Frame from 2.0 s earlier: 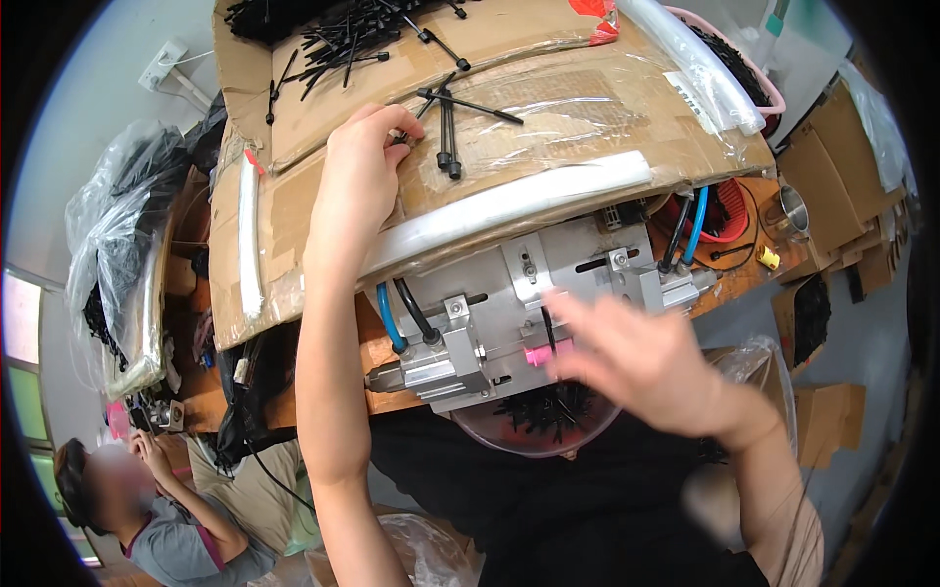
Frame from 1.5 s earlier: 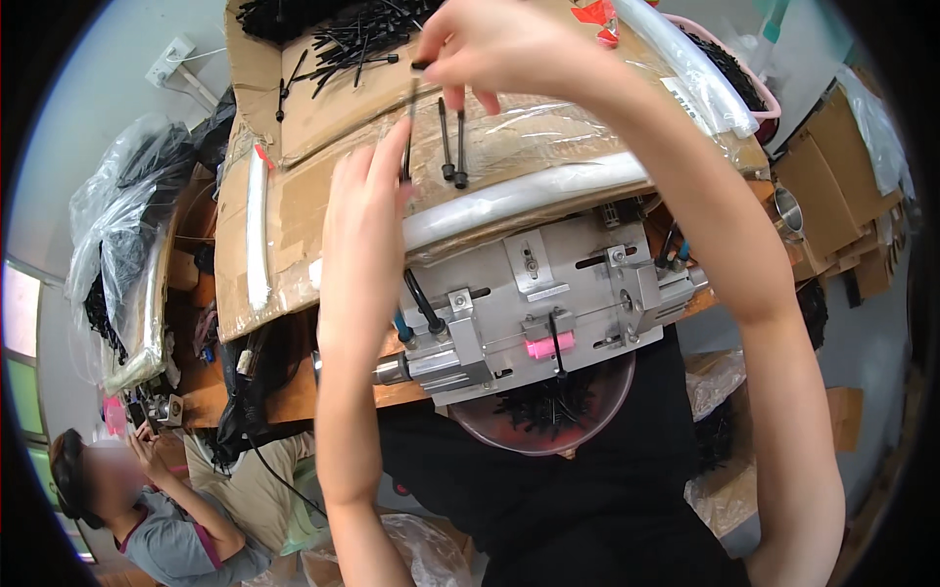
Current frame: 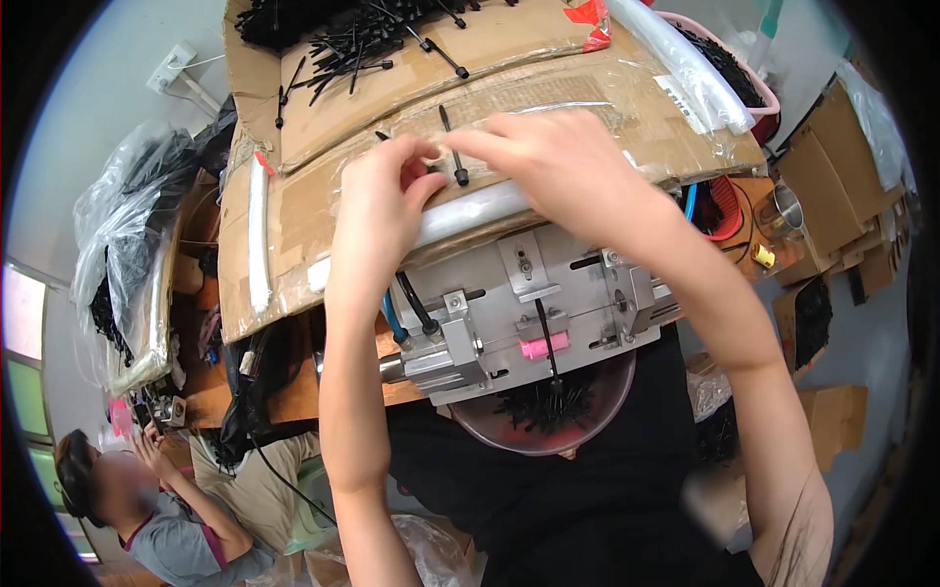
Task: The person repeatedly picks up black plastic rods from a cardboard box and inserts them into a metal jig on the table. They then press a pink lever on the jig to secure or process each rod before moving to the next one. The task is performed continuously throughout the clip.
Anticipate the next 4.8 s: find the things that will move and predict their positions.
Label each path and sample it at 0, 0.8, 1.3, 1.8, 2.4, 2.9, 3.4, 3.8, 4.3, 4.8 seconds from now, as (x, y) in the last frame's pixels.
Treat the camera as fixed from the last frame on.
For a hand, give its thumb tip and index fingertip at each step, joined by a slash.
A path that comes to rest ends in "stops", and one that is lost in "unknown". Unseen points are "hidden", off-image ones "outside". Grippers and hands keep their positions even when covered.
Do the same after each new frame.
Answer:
black plastic rod: (399, 150) (538, 325) hidden hidden hidden hidden hidden hidden hidden hidden
black plastic rod: (452, 145) (634, 291) (541, 331) hidden hidden hidden hidden hidden hidden hidden
black plastic rod: (448, 60) (448, 60) (445, 44) (549, 324) (541, 326) (548, 348) hidden hidden hidden hidden
bunch of black plastic rods: (352, 44) (352, 44) (352, 44) (352, 44) (352, 44) (352, 44) (377, 50) (393, 88) (464, 90) (464, 90)
black plastic rod: hidden hidden hidden hidden hidden hidden hidden hidden (331, 206) (386, 189)
left hand: (432, 176)/(426, 158) (537, 406)/(549, 339) (478, 93)/(473, 75) (549, 415)/(552, 353) (549, 408)/(547, 349) (392, 192)/(390, 143) (360, 15)/(362, 21) (384, 61)/(388, 53) (393, 72)/(396, 45) (389, 198)/(398, 174)
right hand: (496, 165)/(465, 146) (630, 338)/(628, 312) (570, 397)/(548, 352) (603, 376)/(606, 326) (605, 386)/(608, 336) (573, 215)/(557, 163) (412, 84)/(400, 55) (427, 141)/(410, 119) (587, 205)/(588, 187) (568, 463)/(570, 449)

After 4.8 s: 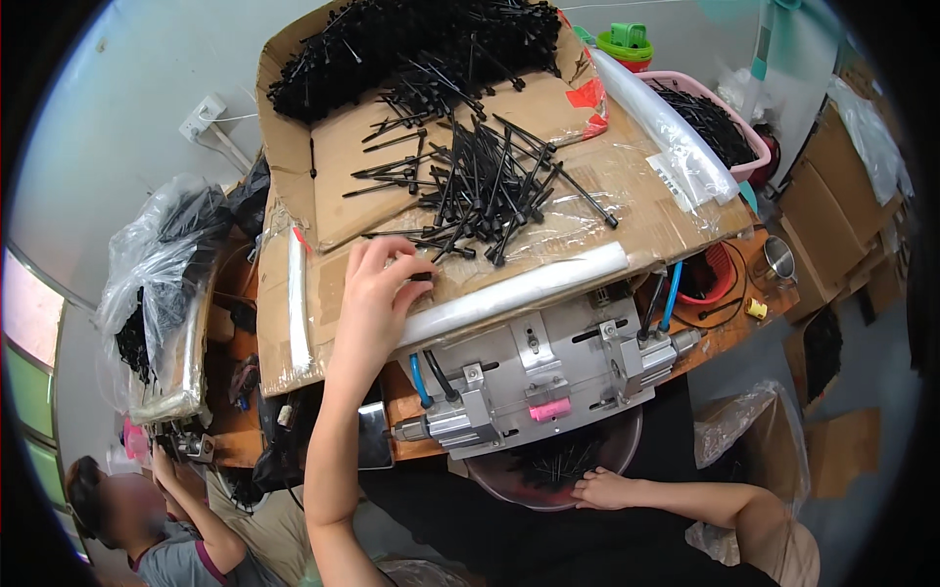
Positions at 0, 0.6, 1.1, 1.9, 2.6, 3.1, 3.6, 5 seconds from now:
black plastic rod: (416, 276) (397, 282) (551, 386) (553, 403) hidden hidden hidden hidden
black plastic rod: hidden (453, 167) (633, 178) (602, 387) (548, 412) hidden hidden hidden
black plastic rod: hidden hidden (374, 288) (374, 288) (534, 395) (545, 403) (555, 409) hidden
black plastic rod: (587, 197) (587, 197) (587, 197) (587, 197) (587, 197) (590, 186) (605, 170) hidden
left hand: (417, 281)/(425, 262) (399, 296)/(400, 255) (551, 458)/(556, 407) (537, 444)/(539, 390) (552, 457)/(541, 413) (547, 422)/(547, 369) (370, 140)/(367, 145) (452, 285)/(434, 271)
right hand: (578, 511)/(580, 498) (458, 168)/(449, 152) (691, 187)/(650, 185) (593, 442)/(601, 393) (621, 246)/(627, 199) (619, 204)/(631, 189) (621, 180)/(606, 173) (569, 458)/(563, 417)

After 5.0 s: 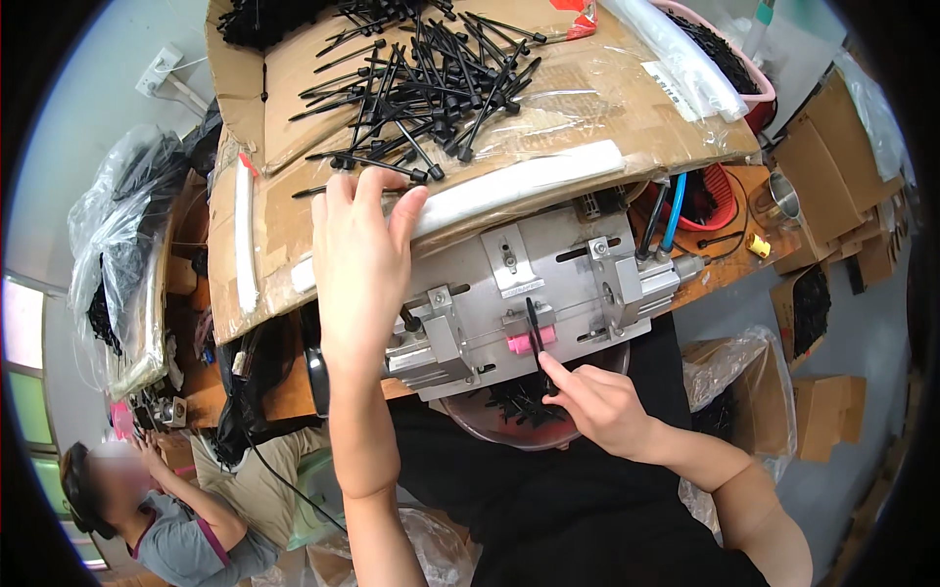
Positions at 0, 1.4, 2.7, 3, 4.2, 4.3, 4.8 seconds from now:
black plastic rod: (419, 150) (421, 168) (532, 343) hidden hidden hidden hidden
black plastic rod: hidden (451, 148) (541, 330) (530, 322) hidden hidden hidden
black plastic rod: hidden hidden (409, 151) (420, 179) hidden hidden hidden
black plastic rod: hidden hidden hidden hidden (362, 149) (370, 146) (400, 208)
left hand: (408, 194)/(388, 179) (382, 170)/(394, 141) (428, 193)/(421, 146) (428, 200)/(429, 173) (340, 160)/(351, 142) (334, 162)/(342, 144) (374, 306)/(382, 258)
right hand: (553, 398)/(545, 350) (488, 138)/(475, 135) (559, 393)/(550, 349) (547, 393)/(535, 341) (543, 389)/(542, 350) (539, 386)/(540, 342) (497, 98)/(493, 96)

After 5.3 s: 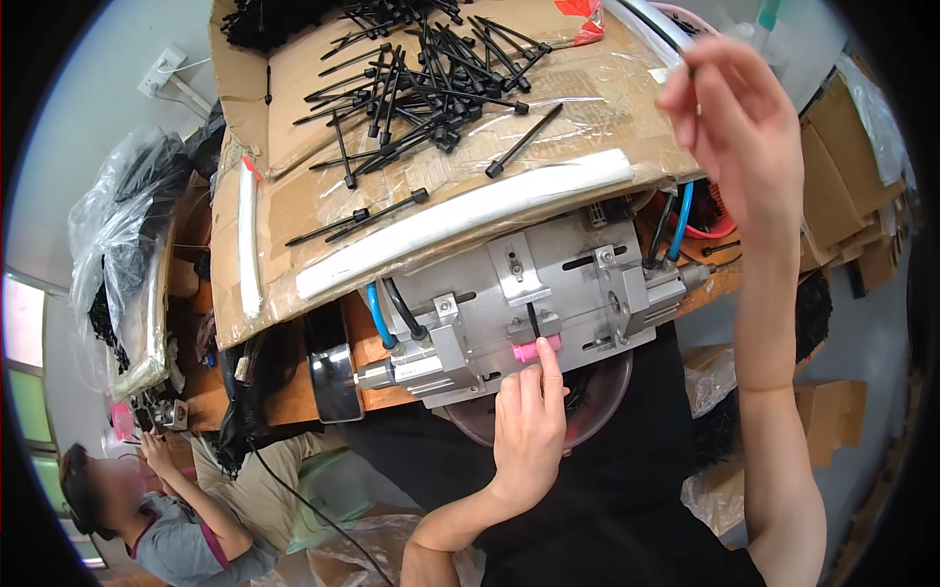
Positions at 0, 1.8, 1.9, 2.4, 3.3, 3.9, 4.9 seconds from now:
black plastic rod: (524, 139) (545, 337) (530, 332) hidden hidden hidden hidden
black plastic rod: (327, 227) hidden (363, 181) hidden hidden hidden hidden
black plastic rod: (496, 103) (496, 103) (496, 103) (488, 105) (530, 333) hidden hidden
black plastic rod: (344, 151) (344, 151) (344, 151) (344, 151) (329, 158) (531, 326) hidden
left hand: (555, 387)/(543, 339) (397, 190)/(366, 183) (391, 173)/(355, 178) (546, 408)/(536, 359) (345, 198)/(339, 178) (543, 413)/(541, 347) (397, 157)/(408, 128)
right hand: (693, 81)/(677, 63) (562, 398)/(555, 361) (546, 396)/(537, 354) (504, 109)/(492, 84) (547, 398)/(533, 356) (598, 388)/(608, 328) (559, 41)/(543, 43)

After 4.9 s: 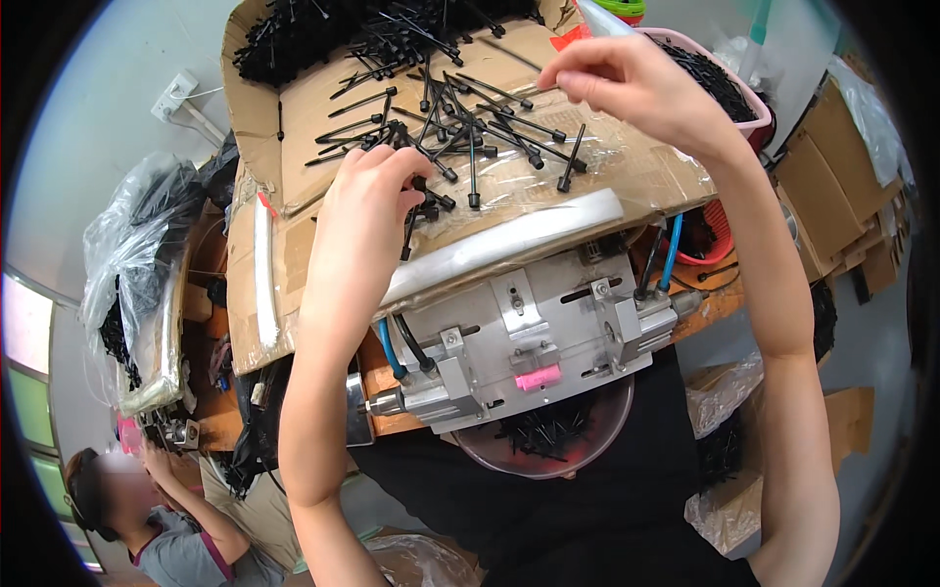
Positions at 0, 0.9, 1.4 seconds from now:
black plastic rod: (417, 182) (535, 353) (541, 383)
black plastic rod: (514, 56) (695, 157) (558, 360)
left hand: (409, 198)/(419, 170) (536, 431)/(541, 372) (453, 264)/(440, 232)
right hand: (557, 86)/(543, 87) (721, 215)/(705, 193) (562, 426)/(562, 378)

